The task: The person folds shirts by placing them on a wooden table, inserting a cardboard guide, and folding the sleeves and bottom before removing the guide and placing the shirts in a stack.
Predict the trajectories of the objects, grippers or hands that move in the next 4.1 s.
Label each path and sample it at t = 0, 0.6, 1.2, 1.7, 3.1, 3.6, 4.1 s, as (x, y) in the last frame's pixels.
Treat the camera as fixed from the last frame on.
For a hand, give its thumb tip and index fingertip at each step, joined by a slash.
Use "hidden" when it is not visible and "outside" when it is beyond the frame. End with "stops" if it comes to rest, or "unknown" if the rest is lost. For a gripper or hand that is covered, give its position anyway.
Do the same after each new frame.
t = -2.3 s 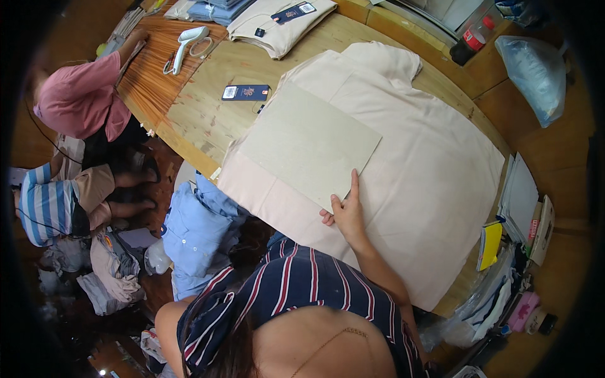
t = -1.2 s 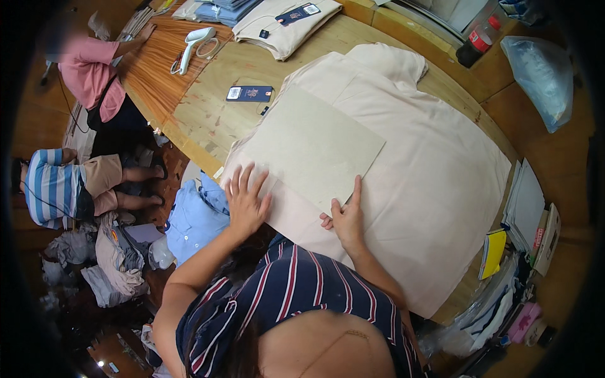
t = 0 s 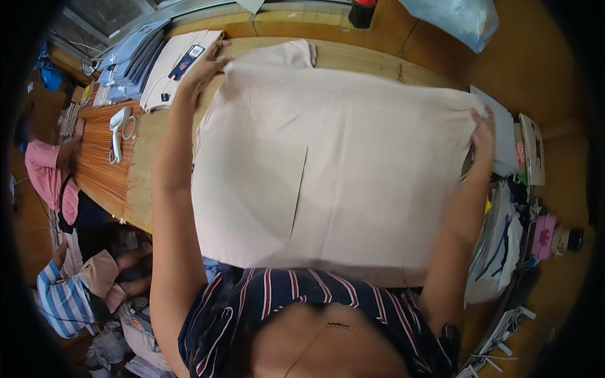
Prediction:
pale pink shirt: (336, 165) (319, 221) (265, 234) (237, 266) (351, 249) (332, 213) (339, 268)
left hand: (229, 56)/(233, 51) (221, 223)/(220, 196) (227, 223)/(223, 213) (227, 218)/(221, 199) (225, 238)/(225, 241) (252, 257)/(252, 247) (182, 205)/(185, 165)
right hand: (474, 112)/(483, 104) (462, 255)/(462, 251) (225, 175)/(220, 172) (338, 202)/(322, 186) (441, 267)/(442, 262) (414, 281)/(416, 275) (475, 242)/(476, 229)

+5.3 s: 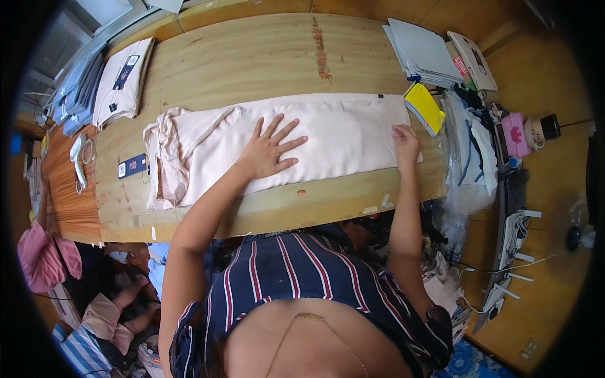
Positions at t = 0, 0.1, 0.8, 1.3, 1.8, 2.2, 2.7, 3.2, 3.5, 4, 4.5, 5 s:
pale pink shirt: (288, 144) (288, 145) (250, 152) (229, 148) (231, 153) (247, 145) (273, 145) (271, 168) (265, 167) (234, 174) (234, 175) (236, 170)
left hand: (296, 161)/(306, 138) (296, 160)/(305, 137) (156, 190)/(144, 178) (163, 189)/(155, 172) (159, 193)/(151, 174) (155, 194)/(149, 169) (214, 163)/(207, 134) (247, 170)/(240, 143) (331, 167)/(334, 140) (274, 128)/(262, 114) (325, 191)/(317, 157) (327, 191)/(331, 165)
right hand: (392, 134)/(395, 126) (384, 135)/(387, 127) (231, 164)/(213, 157) (253, 26)/(258, 25) (222, 19)/(222, 12) (356, 116)/(352, 117) (398, 126)/(406, 116) (386, 175)/(404, 173) (386, 164)/(393, 160) (291, 194)/(278, 178) (324, 151)/(314, 133) (302, 144)/(288, 126)

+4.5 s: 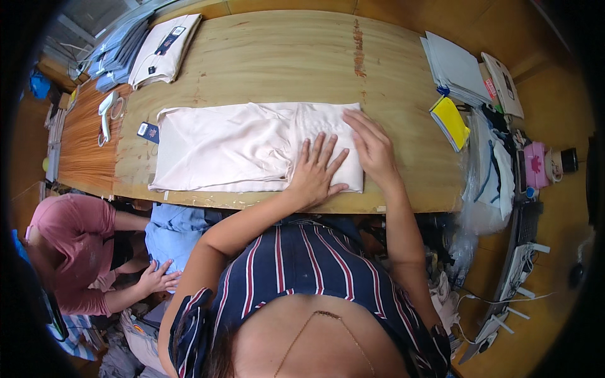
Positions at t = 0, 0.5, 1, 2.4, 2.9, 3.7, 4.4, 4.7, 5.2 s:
pale pink shirt: (260, 148) (263, 146) (245, 150) (302, 147) (299, 150) (285, 50) (305, 132) stops
left hand: (345, 182)/(344, 147) (347, 183)/(355, 159) (346, 169)/(347, 148) (254, 127)/(244, 124) (248, 124)/(240, 125) (224, 57)/(219, 36) (295, 190)/(301, 167) (301, 199)/(303, 174) (327, 118)/(319, 103)
right hand: (351, 140)/(344, 121) (331, 133)/(320, 114) (370, 129)/(351, 121) (311, 85)/(310, 85) (309, 89)/(314, 85) (358, 31)/(361, 22) (318, 139)/(316, 125) (301, 121)/(301, 110) (331, 85)/(332, 83)

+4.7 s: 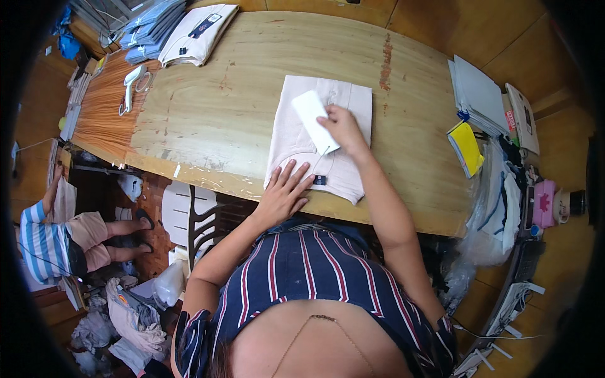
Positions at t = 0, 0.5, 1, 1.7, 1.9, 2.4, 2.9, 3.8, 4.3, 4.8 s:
pale pink shirt: (320, 137) (322, 135) (324, 136) (324, 137) (324, 137) (322, 139) (317, 139) (259, 85) (208, 38) (196, 34)
left hand: (306, 199)/(312, 175) (344, 124)/(339, 108) (331, 112)/(336, 99) (312, 136)/(301, 103) (300, 145)/(287, 125) (318, 121)/(313, 112) (323, 112)/(316, 106) (214, 105)/(198, 94) (174, 50)/(169, 45) (209, 27)/(209, 18)
right hand: (318, 123)/(321, 112) (354, 93)/(355, 91) (363, 116)/(362, 116) (444, 188)/(444, 186) (375, 172)/(375, 167) (357, 168)/(360, 161) (357, 168)/(359, 161) (282, 103)/(287, 90) (216, 50)/(228, 41) (330, 156)/(340, 139)

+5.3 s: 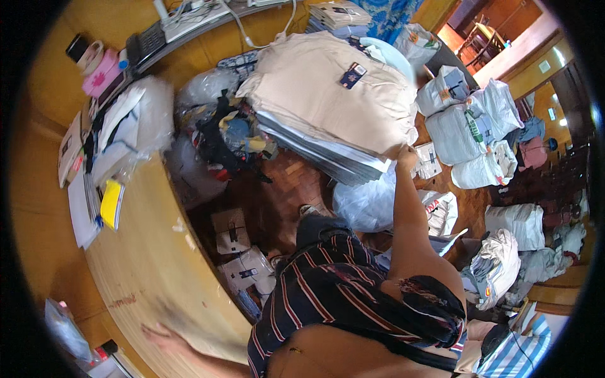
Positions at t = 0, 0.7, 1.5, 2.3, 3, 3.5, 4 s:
pale pink shirt: (331, 94) outside (181, 364) (192, 333) (183, 371) outside outside
left hand: (158, 328)/(143, 329) (300, 118)/(301, 102) outside (230, 330)/(216, 339) (231, 335)/(229, 340) (225, 344)/(221, 346) (225, 352)/(223, 357)
right hand: (400, 141)/(404, 144) (322, 129)/(312, 124) outside (140, 205)/(127, 203) (216, 323)/(213, 324) (203, 321)/(198, 325) (199, 326)/(195, 325)

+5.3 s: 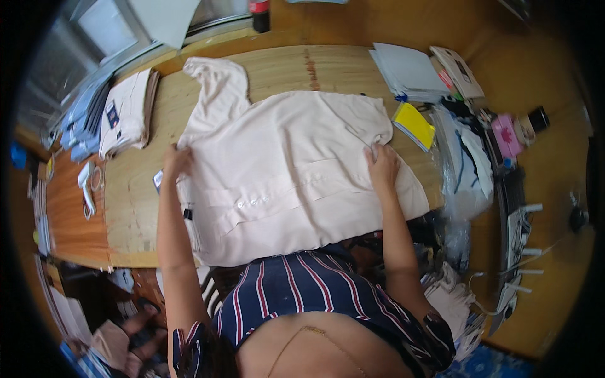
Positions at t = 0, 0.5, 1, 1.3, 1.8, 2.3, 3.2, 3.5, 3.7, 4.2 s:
pale pink shirt: (288, 175) (294, 168) outside (249, 33) (257, 156) (267, 160) (267, 162) (269, 159) stops
left hand: (184, 152)/(179, 152) (107, 149)/(106, 148) (69, 92)/(66, 80) (89, 102)/(83, 90) (165, 222)/(158, 205) (130, 263)/(122, 255) (181, 188)/(170, 174) (184, 153)/(176, 139) (182, 156)/(174, 142) (180, 158)/(173, 143)
right hand: (360, 148)/(371, 140) (368, 82)/(377, 60) outside (431, 60)/(431, 48) (377, 158)/(381, 143) (398, 192)/(408, 181) (371, 159)/(374, 150) (348, 88)/(341, 73) (351, 87)/(344, 76) (333, 97)/(341, 85)

